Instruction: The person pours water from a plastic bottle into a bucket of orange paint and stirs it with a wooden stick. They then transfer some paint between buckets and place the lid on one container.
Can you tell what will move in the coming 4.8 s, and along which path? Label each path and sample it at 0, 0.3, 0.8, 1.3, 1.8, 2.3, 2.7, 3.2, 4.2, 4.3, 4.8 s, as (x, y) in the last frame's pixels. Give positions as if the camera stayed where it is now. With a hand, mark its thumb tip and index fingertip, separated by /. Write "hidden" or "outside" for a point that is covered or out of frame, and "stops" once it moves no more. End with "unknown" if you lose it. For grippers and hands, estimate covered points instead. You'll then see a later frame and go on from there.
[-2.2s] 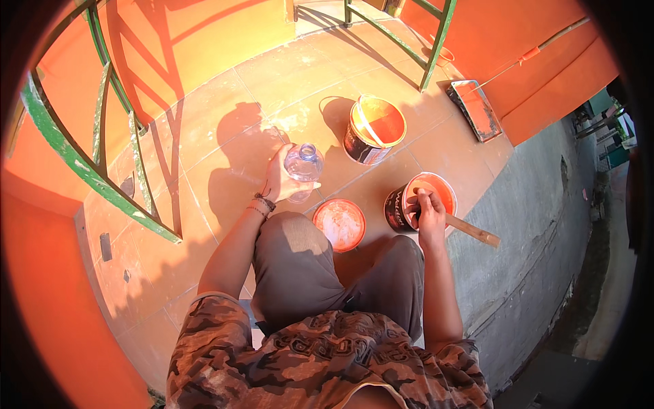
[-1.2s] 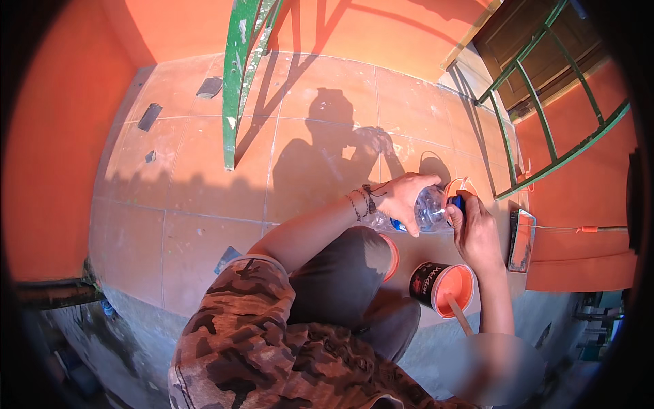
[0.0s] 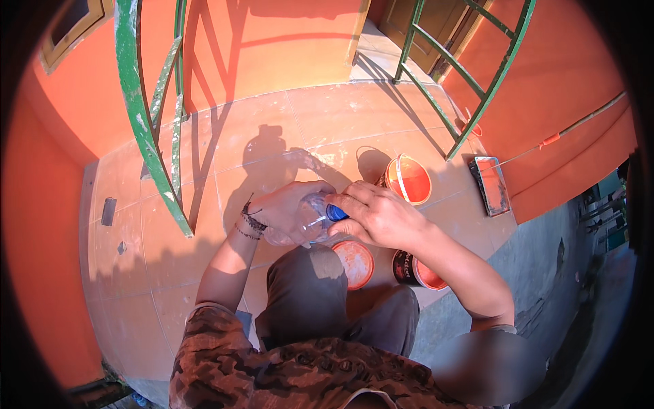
clear plastic water bottle: (310, 217) (318, 217) (311, 218) (226, 240) (230, 244) stops
blue bottle cap: (336, 212) (338, 207) (341, 201) (196, 224) (201, 236) (210, 236) stops
wooden stirring stick: (457, 284) (457, 284) (457, 284) (457, 284) (475, 265) (496, 277) (497, 291) (495, 287) (501, 274) (501, 271) (497, 264)
black bucket of orange paint: (406, 181) (406, 181) (406, 181) (406, 181) (406, 181) (406, 181) (399, 186) (403, 206) (407, 216) stops
left hand: (313, 239)/(334, 198) (319, 241)/(328, 196) (312, 239)/(309, 188) (232, 237)/(204, 222) (249, 255)/(234, 250) (395, 177)/(375, 173) (382, 180)/(375, 184) (385, 206)/(380, 207) (423, 171)/(411, 180) (420, 166)/(408, 177) (417, 152)/(404, 169)
right hand: (339, 222)/(336, 201) (331, 202)/(350, 199) (324, 197)/(344, 211) (438, 292)/(435, 299) (472, 261)/(471, 259) (502, 274)/(499, 269) (509, 293)/(505, 291) (511, 289)/(508, 286) (513, 270)/(511, 267) (511, 268)/(510, 265) (507, 258)/(507, 256)

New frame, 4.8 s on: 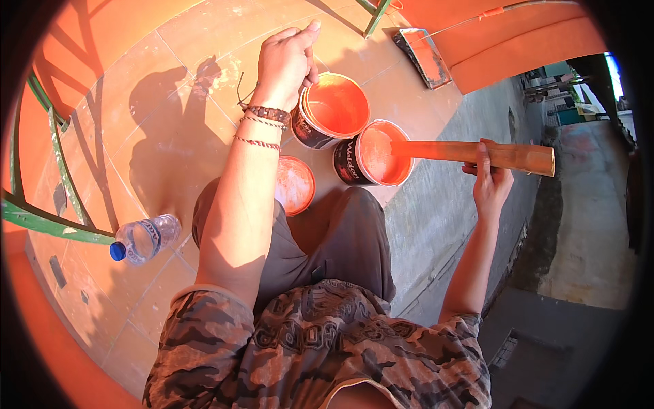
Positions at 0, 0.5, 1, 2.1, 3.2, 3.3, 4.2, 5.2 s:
wooden stirring stick: (472, 153) (476, 154) (476, 152) (472, 153) (473, 152) (473, 152) (473, 149) (449, 147)
left hand: (320, 23)/(305, 52) (327, 28)/(311, 55) (329, 29)/(312, 57) (334, 33)/(314, 60) (333, 34)/(315, 60) unknown
right hand: (483, 145)/(480, 141) (489, 146)/(486, 140) (488, 144)/(485, 139) (484, 146)/(481, 139) (485, 144)/(481, 139) (484, 144)/(481, 139) (484, 144)/(479, 139) (472, 138)/(466, 141)

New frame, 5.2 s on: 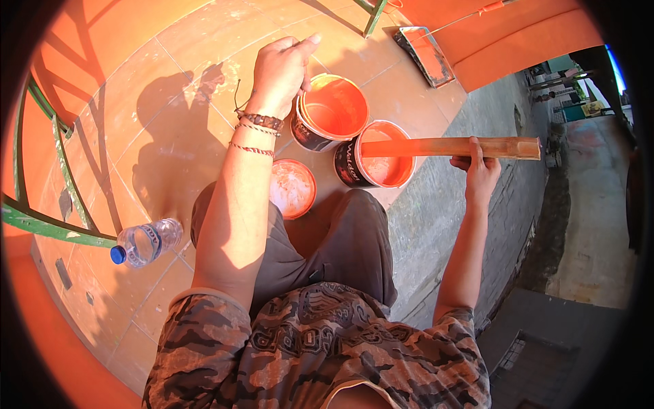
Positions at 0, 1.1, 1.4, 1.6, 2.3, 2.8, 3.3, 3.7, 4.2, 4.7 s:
wooden stirring stick: (451, 147) (366, 88) (376, 94) (373, 95) (381, 96) (377, 94) (376, 95) (385, 94) (390, 92) (399, 87)
left hand: (318, 37)/(303, 62) (295, 33)/(280, 57) (294, 34)/(282, 57) (293, 36)/(282, 60) (297, 34)/(283, 60) (291, 36)/(281, 59) stops
right hand: (474, 137)/(468, 140) (355, 94)/(358, 92) (363, 94)/(366, 94) (367, 96)/(370, 95) (366, 95)/(368, 99) (369, 100)/(372, 99) (364, 95)/(370, 97) (368, 100)/(372, 98) (376, 92)/(378, 95) (379, 90)/(378, 99)

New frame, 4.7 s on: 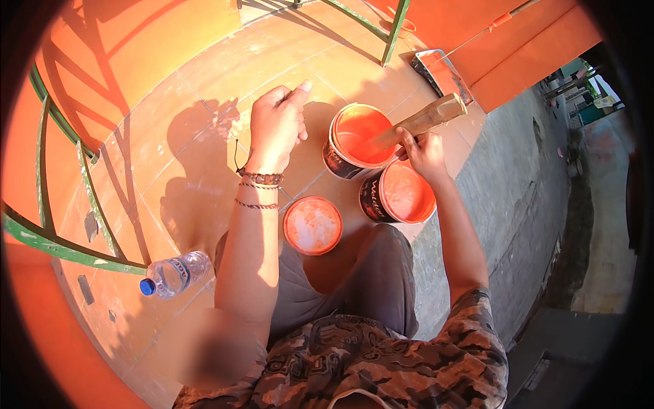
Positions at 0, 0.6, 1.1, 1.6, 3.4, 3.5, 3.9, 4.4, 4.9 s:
wooden stirring stick: (419, 123) (418, 140) (421, 164) (427, 142) (336, 206) (335, 208) (325, 210) (367, 208) (380, 203)
left hand: (309, 82)/(298, 109) (303, 80)/(296, 106) (287, 73)/(279, 98) (281, 73)/(278, 91) (335, 213)/(319, 187) (330, 220)/(315, 195) (315, 241)/(310, 228) (331, 214)/(329, 224) (331, 152)/(328, 158)
right hand: (399, 128)/(399, 136) (442, 134)/(434, 141) (454, 183)/(449, 183) (454, 187)/(450, 185) (353, 221)/(355, 204) (358, 225)/(359, 209) (348, 232)/(338, 227) (359, 204)/(355, 211) (385, 202)/(379, 213)

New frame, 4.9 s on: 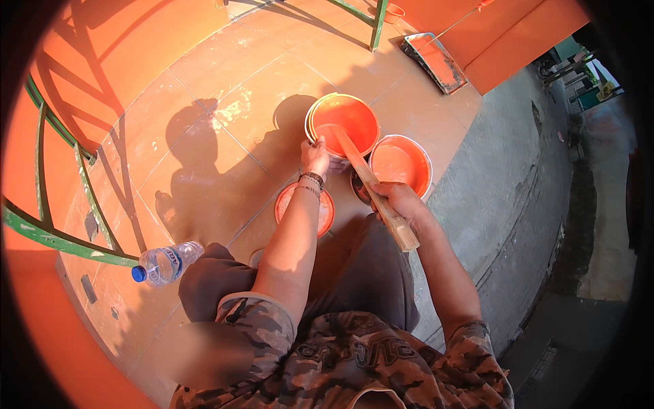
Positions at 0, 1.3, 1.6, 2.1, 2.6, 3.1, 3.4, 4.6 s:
wooden stirring stick: (371, 184) (378, 172) (355, 175) (366, 182) (361, 176) (342, 171) (343, 193) (374, 193)
left hand: (324, 137)/(322, 144) (333, 137)/(329, 140) stops
right hand: (376, 182)/(370, 194) (435, 193)/(445, 205) (408, 189)/(418, 190) (423, 192)/(432, 196) (419, 177)/(418, 185) (393, 181)/(401, 175) (409, 217)/(419, 203) (466, 230)/(425, 191)

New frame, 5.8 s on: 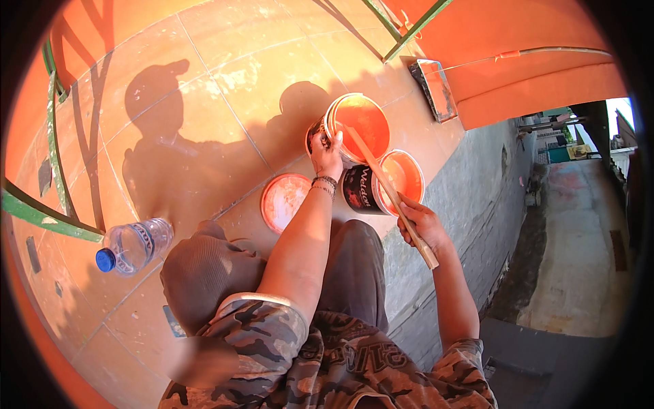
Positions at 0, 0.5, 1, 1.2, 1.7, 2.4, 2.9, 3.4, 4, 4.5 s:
wooden stirring stick: (391, 192) (423, 235) (363, 244) (331, 223) (309, 235) (322, 231) stops
black bucket of orange paint: (385, 184) (385, 184) (385, 184) (385, 184) (385, 184) (385, 184) (385, 184) (385, 184) (386, 193) (387, 200)
left hand: (336, 134)/(326, 132) (335, 131)/(326, 130) (355, 40)/(343, 49) outside/(379, 3) (282, 69)/(268, 73) (400, 58)/(394, 49) (405, 116)/(403, 104) (362, 160)/(356, 169) (356, 183)/(358, 187) (342, 195)/(341, 193)
right hand: (404, 204)/(397, 197) (453, 260)/(434, 253) (362, 253)/(359, 244) (339, 242)/(337, 234) (329, 267)/(330, 260) (435, 203)/(424, 200) (427, 172)/(413, 172) (427, 202)/(419, 198) (410, 198)/(401, 189) (414, 188)/(398, 180)

